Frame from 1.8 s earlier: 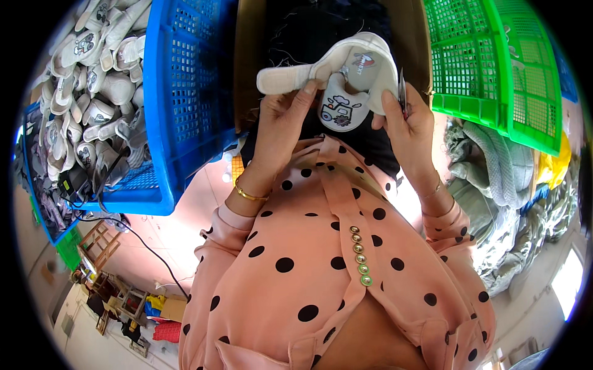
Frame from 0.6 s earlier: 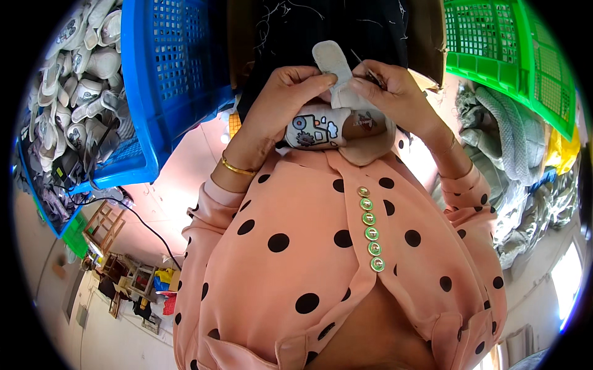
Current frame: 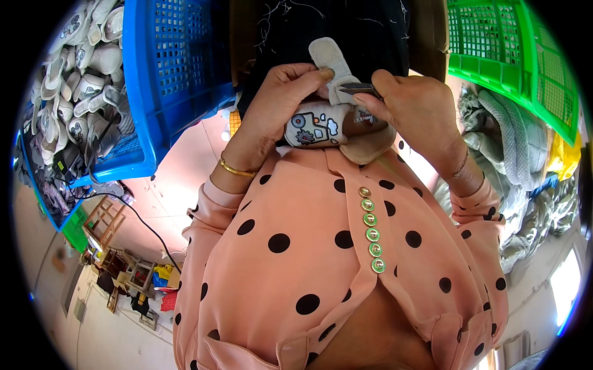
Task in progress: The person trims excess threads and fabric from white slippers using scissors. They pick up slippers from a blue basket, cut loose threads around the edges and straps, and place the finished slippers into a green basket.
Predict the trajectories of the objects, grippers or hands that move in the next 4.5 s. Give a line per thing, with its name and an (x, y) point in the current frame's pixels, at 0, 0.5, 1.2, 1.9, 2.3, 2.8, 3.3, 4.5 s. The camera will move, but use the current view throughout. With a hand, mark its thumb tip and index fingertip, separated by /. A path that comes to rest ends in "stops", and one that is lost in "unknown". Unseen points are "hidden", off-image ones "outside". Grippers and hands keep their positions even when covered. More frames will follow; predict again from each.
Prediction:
small thread snips: (363, 90) (362, 88) (362, 86) (374, 66) (363, 99) (384, 65) (389, 40) (378, 57)
left hand: (329, 71)/(334, 85) (330, 71)/(335, 83) (330, 71)/(336, 82) (330, 69)/(335, 81) (332, 71)/(338, 80) (335, 74)/(341, 82) (350, 78)/(352, 82) (343, 74)/(351, 76)
right hand: (357, 101)/(394, 98) (356, 98)/(390, 92) (355, 95)/(389, 89) (363, 83)/(385, 75) (355, 87)/(352, 72) (368, 80)/(385, 60) (364, 51)/(360, 57) (371, 72)/(398, 69)

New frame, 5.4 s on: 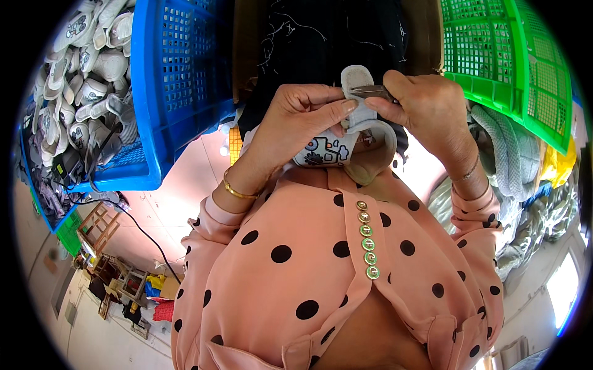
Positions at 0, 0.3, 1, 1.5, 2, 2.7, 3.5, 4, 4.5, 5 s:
white child's slipper with cartoon print: (352, 139) (353, 139) (351, 131) (354, 130) (355, 129) (362, 114) (356, 117) (356, 112) (353, 107) (356, 104)
small thread snips: (372, 92) (377, 83) (398, 68) (394, 79) (398, 71) (399, 66) (379, 60) (380, 58) (390, 54) (368, 73)
left hand: (351, 106)/(360, 100) (352, 106)/(360, 103) (319, 59)/(330, 61) (354, 86)/(347, 85) (350, 84)/(341, 83) (355, 100)/(359, 84) (349, 93)/(348, 92) (337, 92)/(336, 89) (343, 80)/(344, 67) (344, 76)/(342, 70)
right hand: (369, 103)/(403, 96) (374, 91)/(398, 89) (377, 78)/(369, 85) (368, 82)/(374, 82) (375, 78)/(370, 87) (380, 72)/(371, 83) (360, 65)/(367, 60) (358, 64)/(359, 68) (369, 59)/(365, 68) (364, 84)/(393, 76)

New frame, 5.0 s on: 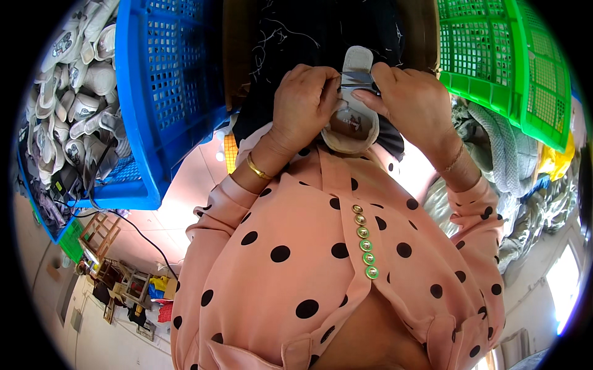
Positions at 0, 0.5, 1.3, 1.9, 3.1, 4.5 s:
white child's slipper with cartoon print: (350, 113) (349, 111) (337, 107) (347, 105) outside (346, 128)
small thread snips: (361, 82) (356, 75) (385, 60) (399, 47) (423, 14) (390, 88)
left hand: (337, 84)/(335, 78) (335, 86)/(329, 80) (249, 23)/(244, 9) (349, 65)/(349, 65) (391, 44)/(407, 19) (362, 84)/(358, 89)
right hand: (358, 93)/(387, 84) (359, 84)/(383, 80) (365, 64)/(369, 68) (377, 55)/(377, 51) (367, 26)/outside (383, 99)/(411, 96)

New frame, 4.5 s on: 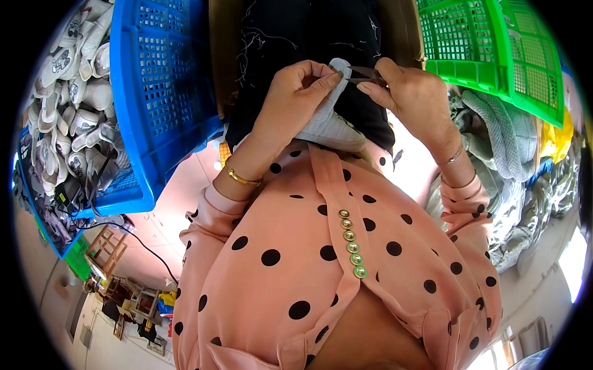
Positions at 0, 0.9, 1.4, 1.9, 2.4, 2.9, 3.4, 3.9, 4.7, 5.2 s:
white child's slipper with cartoon print: (329, 120) (331, 118) (335, 118) (343, 121) (328, 119) (322, 116) stops
small thread snips: (368, 76) (373, 53) (365, 60) (363, 58) (358, 62) (356, 80) (351, 81) (354, 85) (349, 85) (353, 64)
left hand: (339, 75)/(337, 82) (337, 75)/(334, 81) (328, 82)/(324, 61) (340, 92)/(343, 80) (335, 82)/(331, 78) (321, 77)/(324, 78) stops
right hand: (362, 88)/(390, 82) (360, 70)/(382, 73) (351, 64)/(341, 77) (349, 64)/(343, 82) (348, 70)/(355, 75) (352, 91)/(382, 87) (347, 95)/(374, 88) (351, 97)/(384, 90) (355, 96)/(379, 87) (347, 81)/(368, 80)

